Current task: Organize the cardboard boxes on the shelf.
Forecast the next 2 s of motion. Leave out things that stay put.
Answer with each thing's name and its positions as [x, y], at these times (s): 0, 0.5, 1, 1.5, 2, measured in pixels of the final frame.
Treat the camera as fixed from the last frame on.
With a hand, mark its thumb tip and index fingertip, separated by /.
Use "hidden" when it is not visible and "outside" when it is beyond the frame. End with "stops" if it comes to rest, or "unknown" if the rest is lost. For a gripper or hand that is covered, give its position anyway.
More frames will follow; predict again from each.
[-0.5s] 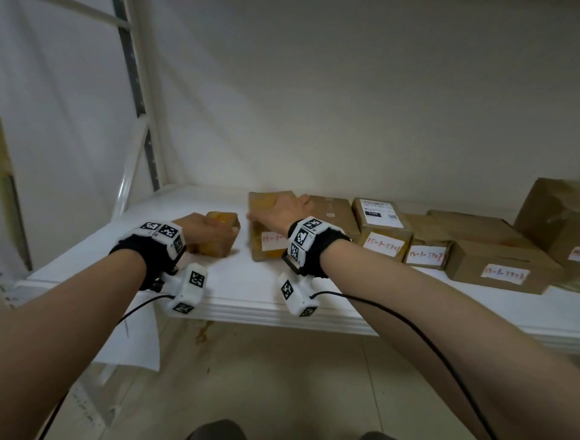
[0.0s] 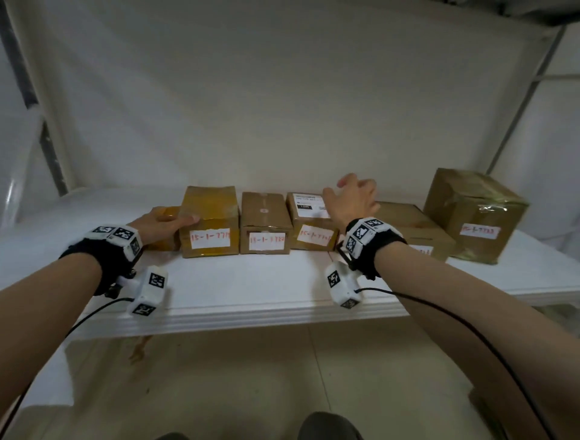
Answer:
small yellow-taped box: [164, 227] [175, 222] stops
wide flat cardboard box: [415, 230] [394, 224] [398, 218] stops
large cardboard box with clear tape: [474, 215] [474, 215] [490, 206] [477, 204] [469, 209]
left hand: [204, 216]/[181, 216] [214, 209]/[184, 210] [217, 210]/[187, 214] [218, 208]/[186, 216] [208, 207]/[184, 208]
right hand: [326, 191]/[339, 188] [407, 230]/[416, 229] [455, 218]/[511, 215] [443, 217]/[479, 195] [375, 212]/[381, 205]

